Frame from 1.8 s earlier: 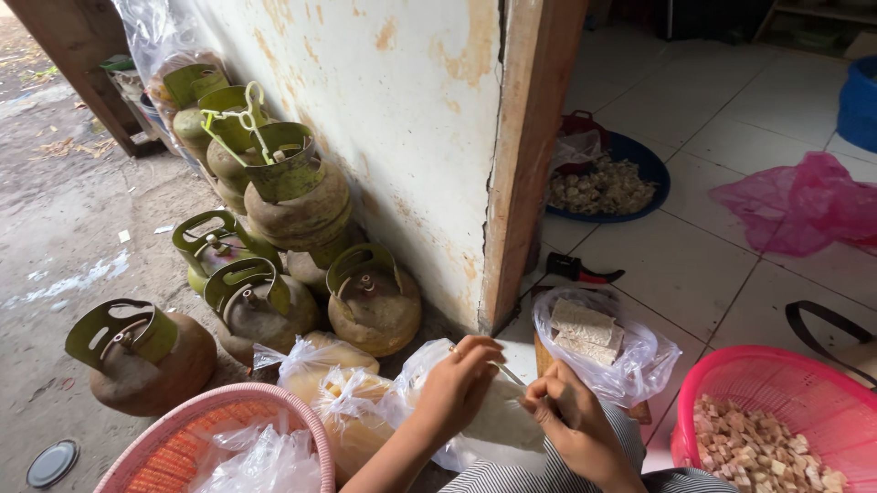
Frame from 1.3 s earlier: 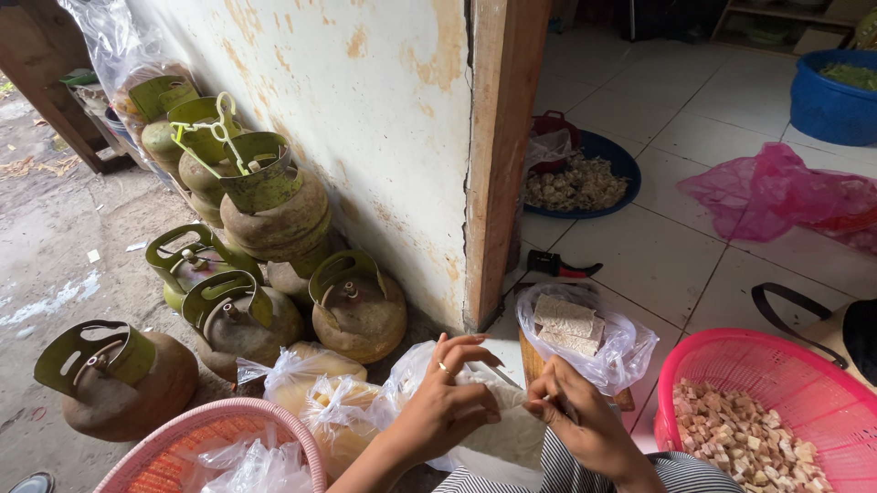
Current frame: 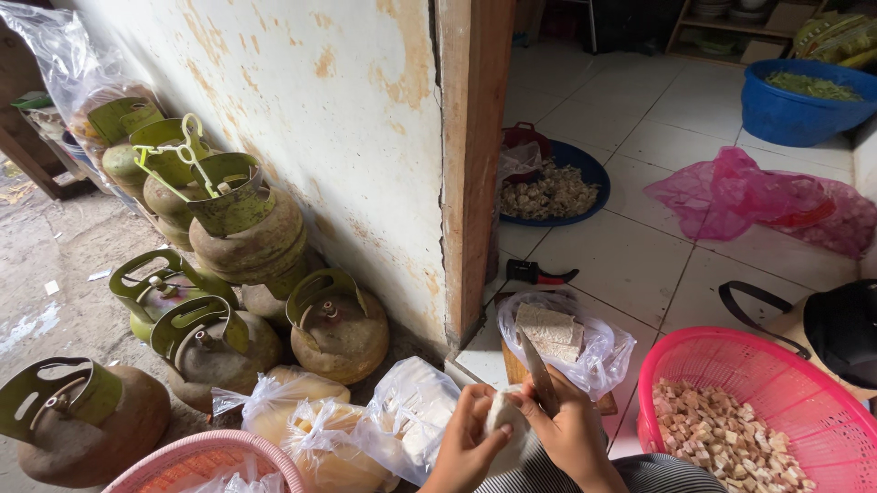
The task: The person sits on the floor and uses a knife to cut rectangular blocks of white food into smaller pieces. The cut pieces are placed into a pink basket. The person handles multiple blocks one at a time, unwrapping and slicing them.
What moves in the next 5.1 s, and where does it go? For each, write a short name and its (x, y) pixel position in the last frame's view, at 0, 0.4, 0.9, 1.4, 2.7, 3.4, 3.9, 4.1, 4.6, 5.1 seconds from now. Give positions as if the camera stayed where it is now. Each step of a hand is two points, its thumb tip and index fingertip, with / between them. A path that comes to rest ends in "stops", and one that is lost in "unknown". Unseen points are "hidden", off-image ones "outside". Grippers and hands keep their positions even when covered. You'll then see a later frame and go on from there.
knife with wooden handle: (544, 388) (560, 390) (471, 423) (463, 410) (487, 408) (579, 403) (441, 382) (455, 388) (494, 408) (495, 407)
white tempeh block: (507, 431) (477, 421) (407, 381) (415, 398) (460, 393) (336, 390) (405, 418) (419, 416) (459, 434) (453, 428)
clear plastic wrapper: (507, 431) (477, 421) (407, 381) (415, 394) (460, 393) (336, 390) (405, 418) (419, 416) (459, 434) (453, 428)
left hand: (507, 429)/(496, 397) (469, 408)/(504, 391) (399, 379)/(395, 337) (448, 420)/(398, 351) (474, 409)/(448, 361) (353, 366)/(374, 387) (396, 399)/(405, 367) (409, 399)/(405, 366) (458, 412)/(455, 400) (450, 415)/(449, 402)
right hand: (515, 394)/(526, 396) (550, 401)/(548, 401) (478, 443)/(480, 415) (469, 430)/(477, 403) (491, 413)/(503, 397) (530, 372)/(523, 356) (408, 401)/(426, 395) (425, 407)/(439, 396) (468, 418)/(474, 413) (470, 419)/(469, 408)

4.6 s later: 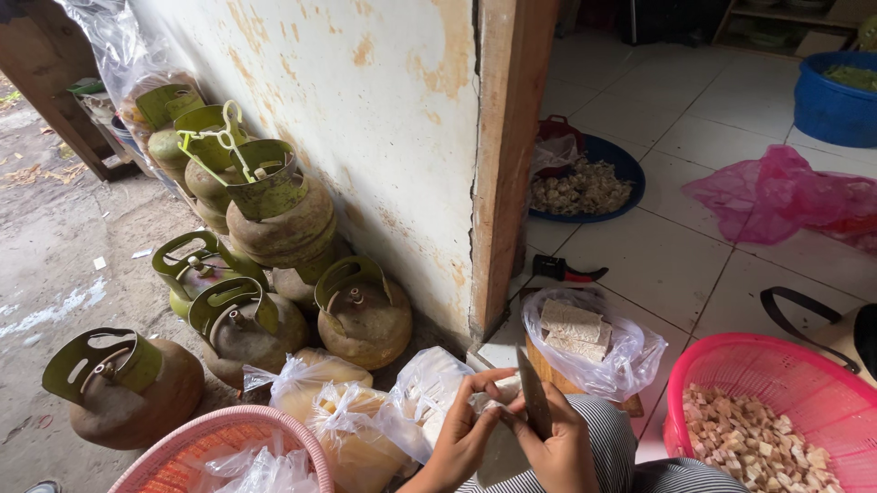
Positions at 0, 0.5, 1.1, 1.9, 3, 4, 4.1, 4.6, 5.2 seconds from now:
knife with wooden handle: (536, 407) (537, 406) (516, 401) (562, 387) (548, 395) (579, 381) (589, 383) (592, 384) (583, 379)
white tempeh block: (499, 431) (493, 425) (451, 406) (505, 422) (513, 398) (515, 388) (521, 377) (528, 362) (518, 386)
clear plastic wrapper: (499, 431) (495, 426) (457, 407) (508, 424) (506, 391) (489, 378) (485, 366) (506, 343) (484, 379)
left hand: (499, 409)/(496, 396) (492, 411)/(493, 398) (428, 348)/(438, 350) (481, 375)/(479, 384) (492, 388)/(482, 391) (445, 346)/(456, 358) (437, 339)/(450, 349) (496, 372)/(498, 379) (448, 350)/(456, 336)
right hand: (507, 416)/(514, 411) (510, 417)/(509, 405) (491, 417)/(499, 415) (535, 391)/(536, 390) (510, 409)/(526, 390) (549, 387)/(549, 391) (557, 381)/(557, 383) (558, 377)/(560, 376) (550, 386)/(553, 377)

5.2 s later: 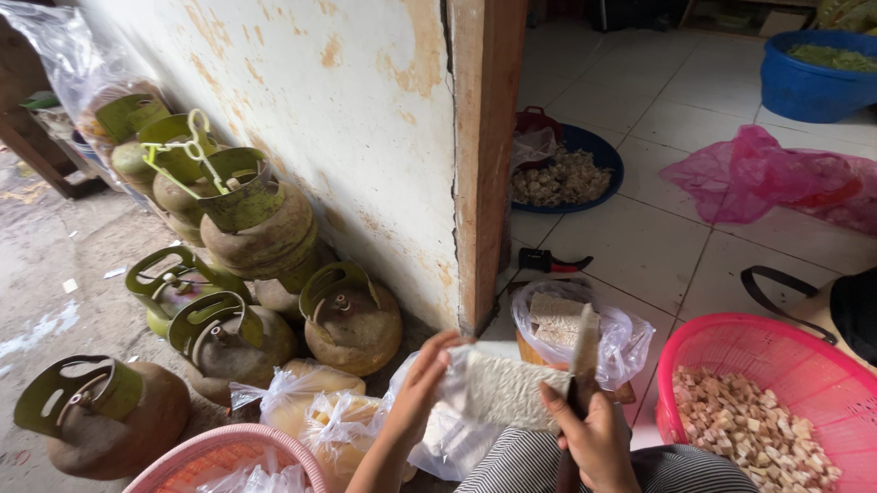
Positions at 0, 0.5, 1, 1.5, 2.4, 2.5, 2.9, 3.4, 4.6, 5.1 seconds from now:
knife with wooden handle: (581, 379) (586, 340) (596, 306) (521, 308) (505, 388) (508, 389) (512, 376) (508, 344) (528, 389) (501, 381)
white tempeh block: (515, 392) (535, 344) (562, 301) (561, 318) stops
clear plastic wrapper: (480, 383) (446, 341) (417, 380) (304, 382) (255, 486) (255, 486) (255, 486) (255, 486) hidden hidden
white tempeh block: hidden hidden hidden hidden hidden hidden (429, 391) (428, 369) (464, 388) (451, 391)
clear plastic wrapper: hidden hidden hidden hidden hidden hidden (429, 391) (428, 369) (464, 388) (451, 391)
left hand: (440, 358)/(447, 343) (410, 338)/(416, 339) (407, 345)/(408, 341) (290, 386)/(288, 374) (418, 406)/(415, 398) (430, 400)/(414, 400) (443, 401)/(411, 391) (416, 370)/(407, 352) (457, 351)/(456, 346) (453, 359)/(452, 353)
right hand: (548, 389)/(550, 379) (558, 335)/(567, 334) (566, 281)/(578, 287) (509, 312)/(516, 309) (508, 387)/(489, 378) (513, 387)/(495, 378) (507, 379)/(498, 370) (494, 349)/(499, 333) (534, 403)/(526, 381) (535, 403)/(518, 383)

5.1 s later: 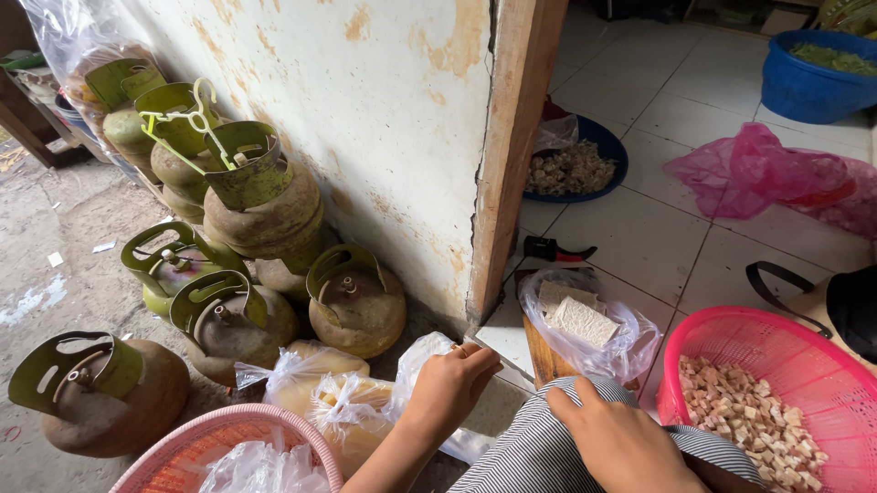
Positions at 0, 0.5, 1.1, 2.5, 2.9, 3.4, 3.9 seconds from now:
knife with wooden handle: (545, 394) (613, 434) (642, 422) (530, 399) (563, 402) (591, 362) (588, 405)
white tempeh block: (495, 407) (495, 412) (447, 360) (501, 400) (504, 387) (547, 405) (562, 427)
clear plastic wrapper: (495, 407) (495, 412) (447, 360) (501, 400) (504, 387) (547, 405) (562, 427)
left hand: (497, 370)/(495, 364) (501, 375)/(502, 369) (428, 326)/(434, 318) (494, 353)/(489, 355) (483, 335)/(479, 342) (544, 434)/(543, 414) (550, 444)/(544, 432)
right hand: (586, 421)/(565, 397) (546, 401)/(540, 389) (587, 389)/(584, 388) (512, 407)/(513, 397) (544, 416)/(546, 398) (566, 377)/(565, 384) (564, 436)/(567, 415)

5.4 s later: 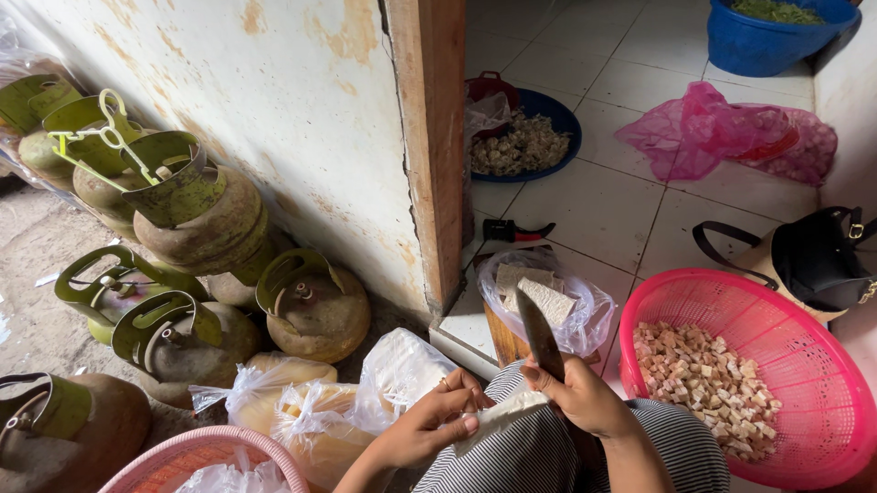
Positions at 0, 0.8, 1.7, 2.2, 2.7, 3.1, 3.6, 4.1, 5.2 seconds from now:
knife with wooden handle: (547, 353) (543, 393) (531, 390) (527, 397) (539, 398) (547, 382) (548, 370) (566, 356) (691, 336)
white tempeh block: (503, 414) (489, 433) (494, 429) (496, 457) (491, 447) (505, 432) (493, 411) (444, 354) (473, 319)
clear plastic wrapper: (503, 414) (494, 431) (496, 419) (495, 450) (491, 439) (508, 436) (498, 418) (499, 373) (626, 327)
left hand: (476, 420)/(465, 429) (453, 418)/(442, 420) (496, 414)/(481, 403) (491, 410)/(504, 406) (473, 385)/(489, 403) (493, 408)/(496, 392) (485, 400)/(481, 381) (412, 343)/(418, 332) (462, 308)/(460, 302)
right hand: (527, 370)/(524, 380) (529, 443)/(528, 424) (508, 415)/(516, 389) (514, 420)/(519, 405) (522, 435)/(531, 419) (509, 418)/(521, 404) (516, 389)/(520, 391) (535, 368)/(530, 354) (675, 309)/(670, 327)

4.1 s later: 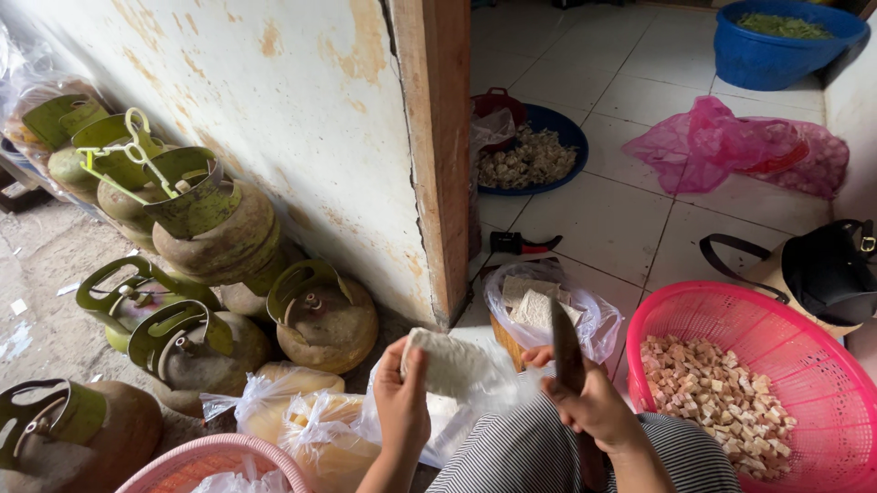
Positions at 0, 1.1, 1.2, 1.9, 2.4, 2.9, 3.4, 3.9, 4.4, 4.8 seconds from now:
knife with wooden handle: (570, 367) (698, 348) (697, 347) (586, 343) (485, 373) (489, 393) (516, 407) (506, 405) (509, 393) (522, 388)
white tempeh block: (449, 366) (479, 331) (515, 326) (554, 307) stops
clear plastic wrapper: (504, 385) (634, 339) (631, 342) (535, 368) outside outside stops
plastic-wrapped white tempeh block: hidden hidden hidden hidden hidden hidden (424, 404) (413, 407) (425, 385) (477, 424)
left hand: (417, 352)/(423, 342) (467, 319)/(466, 313) (513, 304)/(512, 298) (522, 356)/(527, 325) (175, 482)/(142, 492) (359, 421)/(362, 410) (440, 418)/(398, 412) (419, 414)/(398, 385) (410, 389)/(409, 364) (463, 430)/(468, 393)
right hand: (539, 379)/(535, 365) (682, 321)/(677, 340) (675, 322)/(671, 340) (558, 343)/(555, 340) (465, 371)/(465, 378) (472, 392)/(470, 396) (492, 402)/(490, 406) (477, 403)/(475, 403) (479, 395)/(480, 378) (493, 403)/(500, 400)

